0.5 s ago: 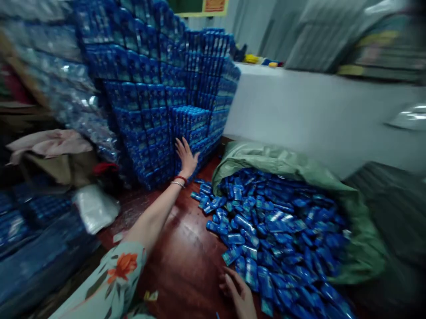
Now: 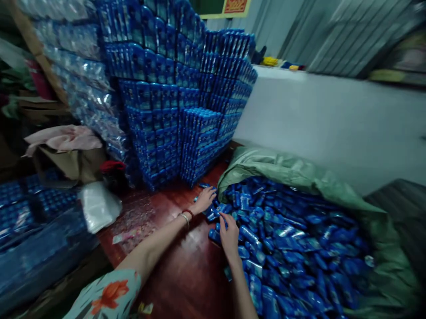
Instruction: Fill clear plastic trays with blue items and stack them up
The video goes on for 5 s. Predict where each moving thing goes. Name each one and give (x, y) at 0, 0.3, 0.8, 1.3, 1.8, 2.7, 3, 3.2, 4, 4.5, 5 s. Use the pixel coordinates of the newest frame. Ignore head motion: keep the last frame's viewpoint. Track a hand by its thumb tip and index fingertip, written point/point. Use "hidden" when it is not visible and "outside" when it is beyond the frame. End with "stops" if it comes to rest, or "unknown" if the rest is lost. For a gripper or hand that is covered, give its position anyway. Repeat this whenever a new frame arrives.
clear plastic tray: (141, 234) (141, 234) (141, 234) (143, 237) (159, 226) (202, 303) (210, 312) stops
small blue bottle: hidden hidden (186, 235) (186, 235) (186, 235) (186, 235) (186, 235) (188, 233) (194, 275) (205, 280) (204, 274)
small blue bottle: hidden hidden hidden hidden hidden hidden (238, 297) (227, 285) (220, 297) (217, 290) (211, 283)
right hand: (220, 214)/(217, 212) (229, 256)/(222, 251) (225, 273)/(228, 259) (204, 288)/(207, 268) (203, 282)/(202, 265) (236, 301)/(229, 274) (250, 312)/(244, 298) (225, 287)/(225, 280) (225, 307)/(222, 290) (224, 296)/(218, 285) (221, 297)/(209, 283)

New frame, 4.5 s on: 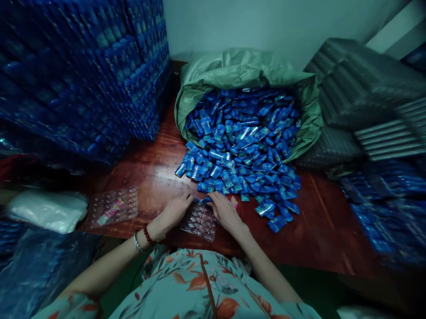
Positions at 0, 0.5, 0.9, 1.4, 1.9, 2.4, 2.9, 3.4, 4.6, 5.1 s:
small blue bottle: hidden hidden hidden (181, 170) (180, 170) (168, 182) (168, 190) (190, 203) (193, 197) (193, 197)
small blue bottle: hidden hidden hidden hidden hidden (234, 196) (206, 207) (201, 202) stops
small blue bottle: hidden hidden hidden hidden hidden hidden hidden hidden (187, 163) (166, 192)
small blue bottle: hidden hidden hidden hidden hidden hidden (229, 203) (229, 203) (232, 200) (202, 209)
left hand: (183, 204)/(193, 202) (187, 195)/(191, 200) (189, 204)/(194, 203) (191, 202)/(198, 202) (183, 170)/(177, 166) (170, 183)/(165, 178) (171, 193)/(169, 188) (186, 206)/(194, 202) (188, 167)/(190, 158) (167, 194)/(164, 190)
right hand: (211, 201)/(205, 198) (210, 203)/(198, 201) (207, 206)/(199, 200) (206, 204)/(199, 196) (207, 189)/(199, 183) (230, 196)/(228, 191) (213, 212)/(205, 205) (205, 207)/(197, 201) (233, 206)/(232, 196) (212, 216)/(201, 208)

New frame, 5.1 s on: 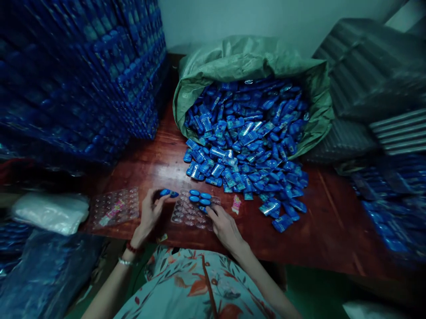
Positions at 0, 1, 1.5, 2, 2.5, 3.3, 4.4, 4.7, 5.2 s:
small blue bottle: (166, 192) (191, 206) (194, 206) (191, 203) stops
small blue bottle: hidden hidden hidden hidden (190, 170) (190, 211) hidden hidden (188, 208)
small blue bottle: hidden hidden hidden hidden (232, 193) (201, 210) hidden hidden (200, 209)
left hand: (167, 194)/(164, 190) (185, 209)/(192, 208) (186, 211)/(194, 207) (190, 197)/(192, 193) (191, 172)/(195, 166) (184, 212)/(193, 208) (177, 212)/(191, 200) (178, 212)/(192, 200) (185, 174)/(184, 169)
right hand: (214, 216)/(203, 208) (214, 213)/(198, 203) (214, 212)/(199, 202) (221, 191)/(215, 185) (229, 196)/(231, 187) (206, 215)/(199, 214) (201, 212)/(194, 208) (200, 210)/(194, 206) (214, 185)/(204, 176)

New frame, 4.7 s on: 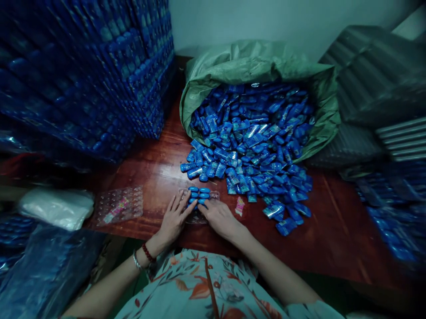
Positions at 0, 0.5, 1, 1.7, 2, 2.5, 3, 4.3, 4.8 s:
small blue bottle: (194, 173) (190, 171) (173, 185) (194, 213) stops
small blue bottle: hidden (213, 174) (233, 189) (204, 214) stops
small blue bottle: hidden hidden (187, 167) (187, 167) (187, 167) (187, 167) (187, 166) (196, 222) (192, 219)
small blue bottle: hidden hidden hidden hidden hidden (204, 175) (205, 173) (207, 223) (205, 222)
left hand: (182, 212)/(197, 200) (190, 175)/(189, 170) (171, 189)/(172, 181) (191, 223)/(201, 218) (193, 223)/(198, 222) (190, 221)/(202, 213) (182, 170)/(189, 163) (189, 225)/(200, 217) (200, 165)/(202, 163)
right hand: (204, 211)/(198, 207) (218, 186)/(209, 176) (232, 192)/(233, 183) (205, 219)/(200, 218) (209, 218)/(200, 212) (217, 205)/(208, 201) (208, 177)/(201, 173) (215, 221)/(209, 210) (216, 173)/(221, 160)

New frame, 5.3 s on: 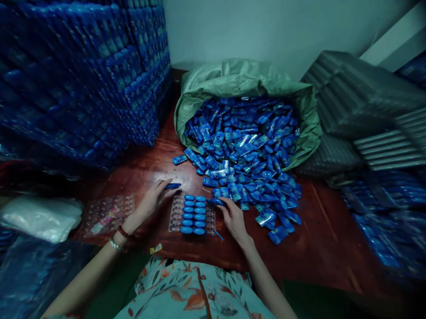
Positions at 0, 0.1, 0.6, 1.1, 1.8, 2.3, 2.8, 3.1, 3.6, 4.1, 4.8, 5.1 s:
small blue bottle: (173, 186) (172, 191) (172, 197) (174, 196) (169, 194) (181, 193) (180, 197) stops
small blue bottle: hidden hidden hidden hidden hidden hidden hidden hidden (221, 190) (173, 188) (177, 207) (178, 206)
small blue bottle: hidden hidden hidden hidden hidden hidden (210, 183) (209, 180) (239, 210) (213, 210) (210, 208) (210, 208)
left hand: (170, 190)/(174, 181) (166, 196)/(171, 189) (167, 192)/(172, 187) (166, 199)/(173, 192) (161, 198)/(171, 192) (175, 197)/(182, 194) (179, 196)/(186, 191) (203, 187)/(203, 185) (219, 199)/(219, 191) (173, 189)/(169, 186) (169, 211)/(175, 212) (170, 212)/(177, 214)
right hand: (221, 206)/(217, 199) (221, 207)/(212, 199) (222, 204)/(209, 202) (212, 198)/(206, 196) (238, 254)/(247, 274) unknown

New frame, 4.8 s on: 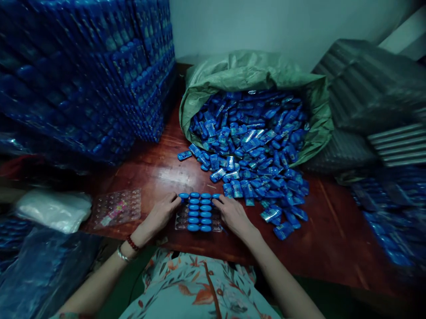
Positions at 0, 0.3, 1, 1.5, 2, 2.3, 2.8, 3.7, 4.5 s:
small blue bottle: hidden hidden (215, 173) (205, 168) (169, 207) (180, 201) stops
small blue bottle: hidden hidden (229, 185) (228, 210) (216, 208) stops
small blue bottle: hidden hidden hidden hidden hidden hidden hidden (199, 172) (181, 205)
small blue bottle: hidden hidden hidden hidden hidden hidden (227, 193) (236, 222) (213, 210)
left hand: (175, 205)/(181, 206) (176, 206)/(183, 208) (215, 179)/(213, 175) (207, 172)/(209, 171) (163, 207)/(161, 201) (176, 203)/(182, 200) (181, 202)/(186, 202) (195, 174)/(195, 171) (179, 211)/(183, 211)
right hand: (222, 206)/(211, 202) (219, 206)/(210, 199) (228, 190)/(231, 178) (230, 213)/(229, 206) (222, 211)/(211, 207) (221, 212)/(213, 202) (228, 194)/(230, 187) (236, 216)/(236, 211) (220, 212)/(211, 210)

